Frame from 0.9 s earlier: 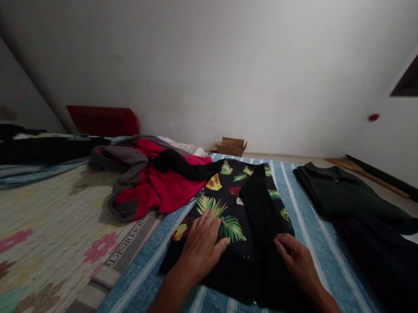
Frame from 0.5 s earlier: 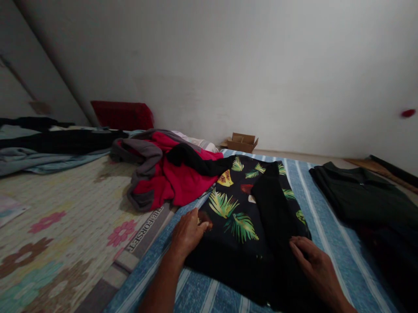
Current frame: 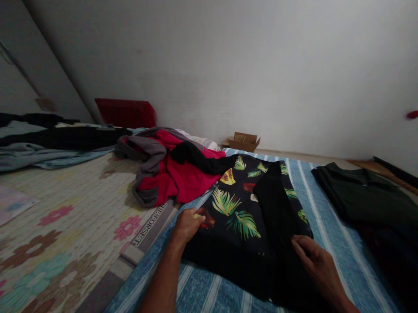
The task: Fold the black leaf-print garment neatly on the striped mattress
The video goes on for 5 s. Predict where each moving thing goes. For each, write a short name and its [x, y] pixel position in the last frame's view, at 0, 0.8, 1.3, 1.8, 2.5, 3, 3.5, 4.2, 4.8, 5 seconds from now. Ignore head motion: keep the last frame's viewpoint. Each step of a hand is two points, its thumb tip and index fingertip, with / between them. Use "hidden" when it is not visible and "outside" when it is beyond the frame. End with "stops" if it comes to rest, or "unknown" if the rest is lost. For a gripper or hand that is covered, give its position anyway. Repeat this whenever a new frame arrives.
black leaf-print garment: [248, 211] [248, 211] [246, 209] [246, 206] [245, 200] [267, 206] [270, 209] [271, 213] [267, 213] [268, 210]
left hand: [204, 218]/[205, 219] [207, 215]/[209, 218] [204, 213]/[205, 217] [210, 213]/[209, 218] [215, 214]/[217, 215] [250, 240]/[252, 226] [251, 245]/[253, 237] [254, 225]/[251, 230] [253, 219]/[247, 204] [252, 219]/[247, 204]
right hand: [292, 245]/[289, 246] [262, 231]/[259, 237] [247, 231]/[243, 232] [228, 189]/[228, 188] [229, 133]/[229, 133] [309, 147]/[309, 144] unknown

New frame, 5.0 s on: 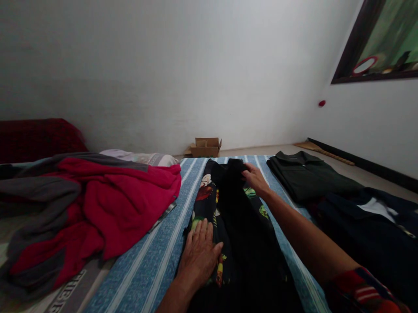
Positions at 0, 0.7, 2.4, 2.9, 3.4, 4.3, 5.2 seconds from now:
left hand: [218, 244]/[211, 225] [215, 242]/[212, 229] [214, 240]/[207, 222] [218, 241]/[211, 223] [223, 245]/[214, 227] [217, 242]/[214, 227] [228, 255]/[222, 238]
right hand: [242, 174]/[238, 169] [246, 220]/[239, 215] [234, 233]/[233, 228] [257, 226]/[252, 227] [256, 239]/[249, 238] unknown

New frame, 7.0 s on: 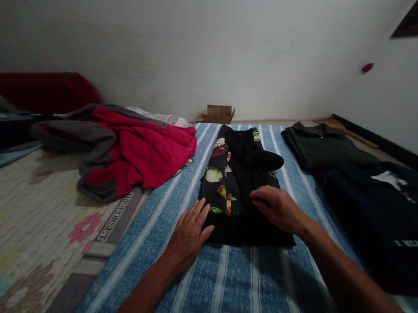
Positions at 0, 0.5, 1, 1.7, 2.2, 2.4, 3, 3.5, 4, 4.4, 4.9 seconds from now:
black leaf-print garment: [242, 179] [242, 179] [242, 179] [242, 179] [239, 175] [238, 175] [237, 172] [237, 172] [237, 172] [237, 172] [240, 175]
left hand: [210, 225]/[211, 205] [205, 231]/[210, 211] [214, 160]/[214, 155] [222, 163]/[222, 154] [225, 163]/[221, 155] [226, 163]/[222, 155] [227, 164]/[222, 157] [217, 142]/[221, 143] [221, 147]/[222, 143] [223, 148]/[224, 145] [229, 152]/[223, 147]
right hand: [255, 201]/[247, 200] [256, 210]/[248, 213] [260, 168]/[256, 156] [260, 163]/[258, 154] [305, 147]/[307, 150] [309, 156]/[311, 159] [257, 163]/[254, 164] [244, 165]/[244, 157] [252, 155]/[252, 153] [289, 157]/[293, 160] [311, 164]/[309, 167]

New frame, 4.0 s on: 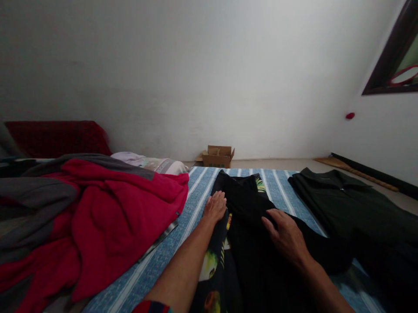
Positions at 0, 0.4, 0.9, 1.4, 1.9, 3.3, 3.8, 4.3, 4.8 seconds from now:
black leaf-print garment: [243, 242] [243, 242] [250, 251] [250, 254] [249, 251] [249, 251] [249, 251] [248, 251] [251, 249]
left hand: [223, 200]/[225, 194] [225, 205]/[226, 199] [232, 211]/[225, 201] [236, 216]/[226, 202] [234, 217]/[226, 202] [231, 211]/[231, 201] [231, 212]/[236, 202] [229, 213]/[240, 208] [240, 197]/[240, 196]
right hand: [265, 220]/[265, 215] [321, 227]/[327, 229] [359, 240]/[358, 246] [407, 200]/[404, 198] [364, 223]/[366, 228] [251, 208]/[246, 206] [329, 235]/[335, 233] [371, 245]/[360, 244] [367, 225]/[358, 226]

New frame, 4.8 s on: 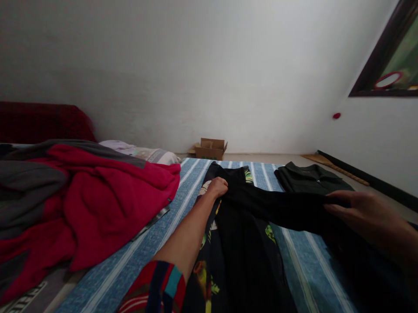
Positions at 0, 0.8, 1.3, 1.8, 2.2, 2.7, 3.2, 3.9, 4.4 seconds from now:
black leaf-print garment: [235, 231] [235, 231] [235, 231] [236, 230] [230, 243] stops
left hand: [229, 188]/[228, 187] [234, 177]/[231, 184] unknown
right hand: [326, 207]/[320, 209] [206, 306]/[204, 312] unknown

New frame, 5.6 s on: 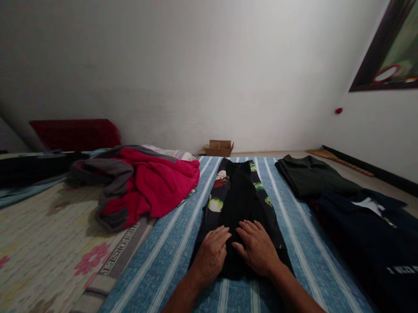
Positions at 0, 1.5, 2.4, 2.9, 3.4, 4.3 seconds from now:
left hand: [221, 246]/[234, 236] [221, 245]/[233, 235] [226, 205]/[231, 201] [224, 190]/[227, 187] [226, 192]/[229, 189] [228, 195]/[232, 187]
right hand: [236, 243]/[235, 231] [235, 241]/[235, 232] [235, 243]/[234, 233] [237, 190]/[230, 189] [235, 186]/[232, 188] [230, 187]/[229, 188]

